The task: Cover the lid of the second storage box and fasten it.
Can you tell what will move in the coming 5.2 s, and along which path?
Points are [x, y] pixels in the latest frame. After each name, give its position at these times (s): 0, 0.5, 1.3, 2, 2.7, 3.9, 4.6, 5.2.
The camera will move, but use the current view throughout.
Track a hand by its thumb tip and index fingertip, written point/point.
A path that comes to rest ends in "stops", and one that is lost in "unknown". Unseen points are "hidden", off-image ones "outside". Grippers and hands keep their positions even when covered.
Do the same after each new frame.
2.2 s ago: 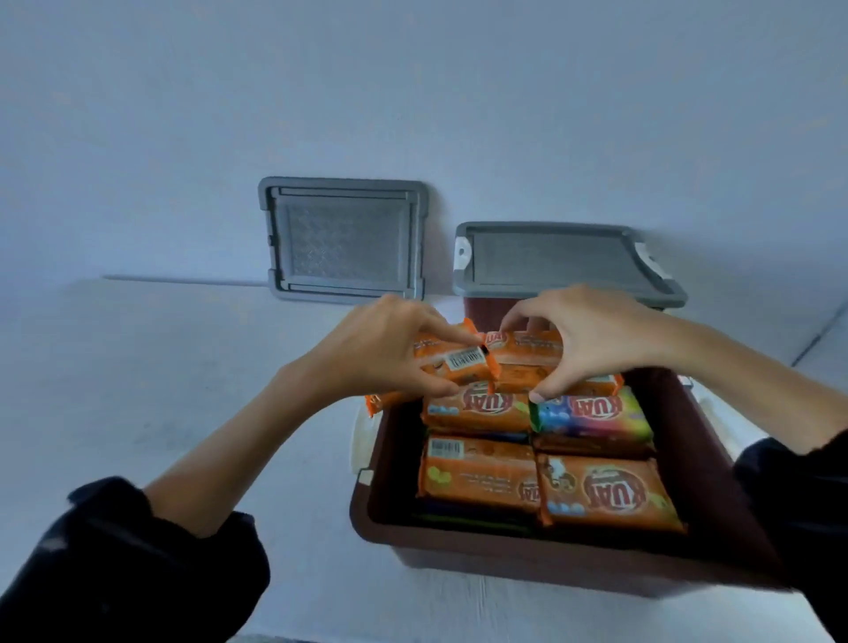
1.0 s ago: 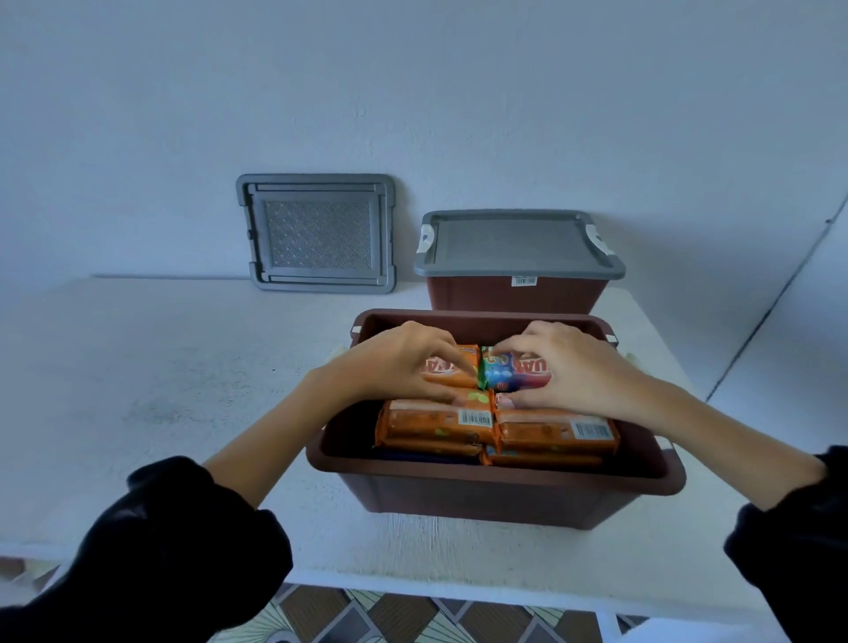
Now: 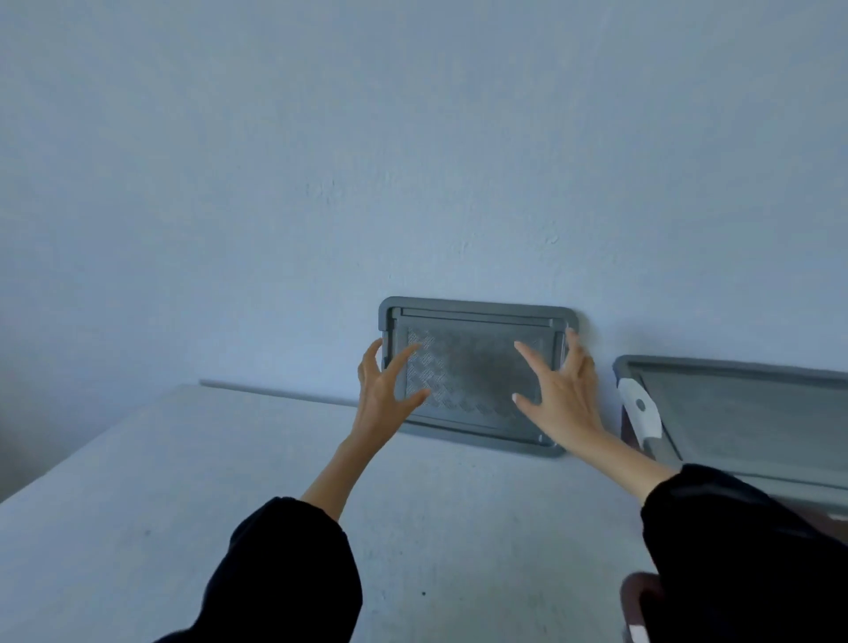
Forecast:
gray patterned box lid: [474, 375] [473, 374] [611, 334] outside outside outside outside outside
left hand: [429, 387]/[413, 341] [431, 402]/[402, 341] [526, 394]/[470, 278] outside outside outside outside outside
right hand: [515, 391]/[521, 339] [534, 418]/[541, 351] [749, 420]/[774, 284] outside outside outside outside outside

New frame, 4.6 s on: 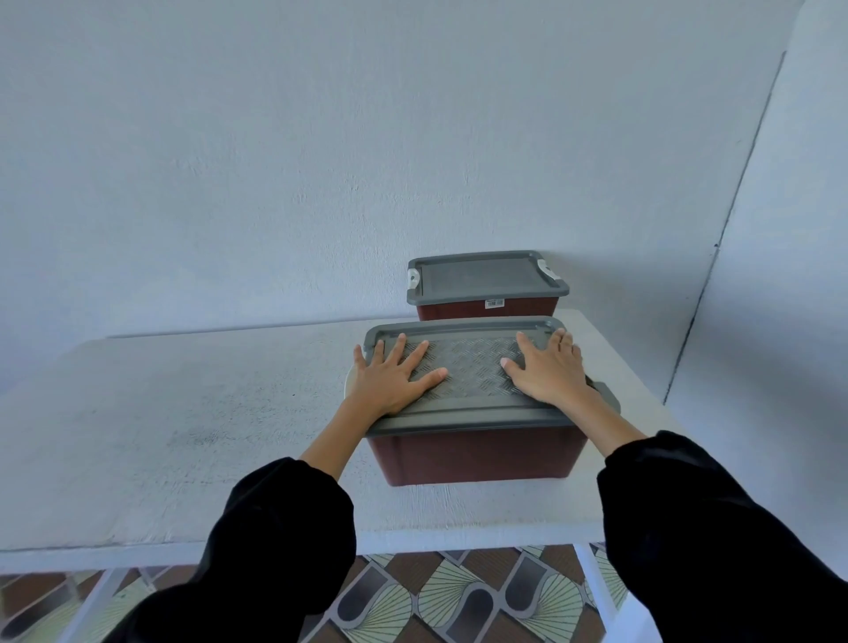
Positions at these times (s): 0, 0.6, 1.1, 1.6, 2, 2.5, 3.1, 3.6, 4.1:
gray patterned box lid: [474, 371] [470, 369] [473, 369] [480, 371] [479, 371] [448, 373] [325, 371] [302, 368] [288, 366]
brown storage box with white latches: [477, 451] [477, 451] [477, 451] [477, 451] [471, 455] [455, 456] [360, 454] [355, 445] [353, 444]
left hand: [439, 372]/[423, 337] [416, 357]/[388, 344] [443, 360]/[410, 329] [434, 367]/[408, 343] [418, 369]/[408, 346] [391, 368]/[380, 345] [268, 373]/[263, 352] [269, 374]/[274, 360] [266, 375]/[282, 367]
right hand: [503, 353]/[521, 326] [504, 358]/[515, 333] [505, 357]/[514, 333] [545, 359]/[543, 337] [541, 359]/[538, 335] [507, 365]/[510, 339] [379, 366]/[391, 339] [349, 363]/[363, 344] [296, 382]/[305, 362]

